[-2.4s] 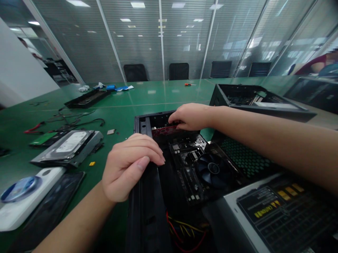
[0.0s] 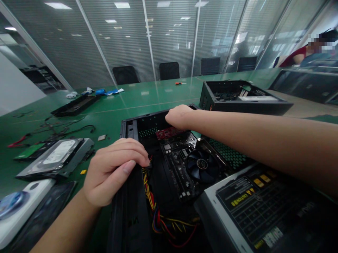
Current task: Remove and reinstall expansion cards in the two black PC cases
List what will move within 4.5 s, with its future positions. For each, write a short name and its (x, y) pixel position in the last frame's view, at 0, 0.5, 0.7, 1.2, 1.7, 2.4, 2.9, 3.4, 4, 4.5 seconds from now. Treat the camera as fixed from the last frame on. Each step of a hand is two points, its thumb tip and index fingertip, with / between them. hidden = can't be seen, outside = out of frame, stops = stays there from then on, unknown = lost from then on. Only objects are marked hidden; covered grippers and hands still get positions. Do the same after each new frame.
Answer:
black PC case with dark CPU fan: (194, 177) (194, 177) (194, 177) (194, 177) (194, 177) (194, 177) (194, 177) (194, 177) (194, 177) (188, 173)
red expansion card: (171, 133) (171, 133) (172, 133) (170, 134) (170, 135) (169, 135) (168, 135) (166, 137) (140, 93) (140, 93)
left hand: (137, 165)/(148, 170) (137, 165)/(149, 170) (137, 166)/(149, 170) (137, 166)/(149, 170) (137, 166)/(149, 171) (138, 166)/(149, 171) (137, 165)/(149, 170) (136, 164)/(147, 171) (132, 166)/(146, 174) (129, 153)/(143, 158)
right hand: (178, 126)/(173, 123) (179, 127)/(175, 124) (178, 128)/(173, 125) (169, 127)/(169, 126) (169, 128)/(170, 129) (169, 129)/(167, 129) (169, 129)/(167, 130) (159, 135)/(163, 131) unknown

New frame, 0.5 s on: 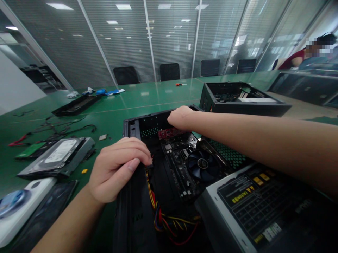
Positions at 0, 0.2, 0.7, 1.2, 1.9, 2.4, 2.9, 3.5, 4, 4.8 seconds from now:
black PC case with dark CPU fan: (196, 177) (196, 177) (196, 177) (196, 177) (196, 177) (196, 177) (196, 177) (196, 177) (189, 171) (145, 110)
red expansion card: (172, 133) (173, 133) (172, 134) (171, 134) (171, 134) (170, 135) (169, 137) (147, 96) stops
left hand: (141, 163)/(152, 168) (141, 164)/(152, 168) (141, 164)/(152, 168) (141, 164)/(152, 169) (141, 164)/(152, 169) (141, 163)/(152, 169) (139, 162)/(150, 169) (136, 163)/(149, 172) (133, 151)/(146, 157) (104, 131)/(111, 140)
right hand: (179, 127)/(176, 124) (179, 128)/(174, 125) (170, 127)/(170, 126) (170, 128)/(171, 129) (170, 129)/(168, 129) (170, 129)/(168, 130) (160, 135)/(164, 131) unknown

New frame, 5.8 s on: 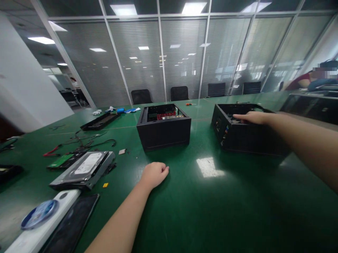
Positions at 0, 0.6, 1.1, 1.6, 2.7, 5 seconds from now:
black PC case with teal CPU fan: (249, 128) (263, 134) (293, 178) (275, 213) (256, 209) (256, 209)
blue expansion card: hidden hidden (245, 138) (245, 138) (207, 152) (212, 163)
left hand: (168, 168)/(163, 175) (166, 166)/(162, 173) (167, 166)/(162, 173) (163, 160)/(156, 171) (169, 167)/(165, 171) unknown
right hand: (236, 113)/(243, 122) (234, 138)/(240, 136) (249, 223)/(266, 212) outside (205, 145)/(201, 143) (207, 157)/(203, 156)

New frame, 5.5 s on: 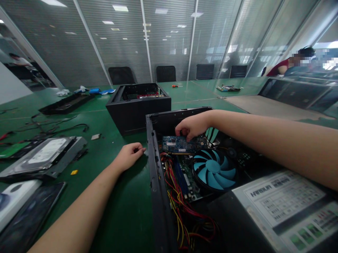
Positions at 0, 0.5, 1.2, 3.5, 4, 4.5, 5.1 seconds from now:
blue expansion card: (184, 144) (184, 144) (184, 144) (186, 131) (185, 131) stops
right hand: (189, 142)/(180, 139) (189, 141)/(180, 139) (188, 141)/(180, 139) (188, 120)/(184, 120) (186, 124)/(183, 121) (186, 125)/(182, 123) (185, 127)/(182, 125)

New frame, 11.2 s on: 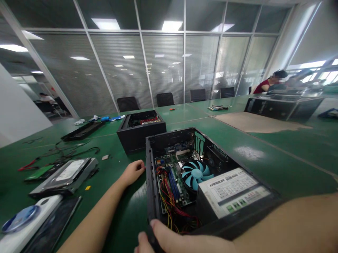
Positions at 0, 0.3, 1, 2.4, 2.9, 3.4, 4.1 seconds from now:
black PC case with teal CPU fan: hidden hidden (202, 152) (209, 153) (199, 127) (200, 123) (200, 123)
left hand: (146, 169)/(144, 170) (146, 168)/(144, 170) (147, 168)/(143, 170) (148, 167)/(144, 171) (148, 165)/(143, 171) (148, 163)/(142, 171) (152, 135)/(147, 129)

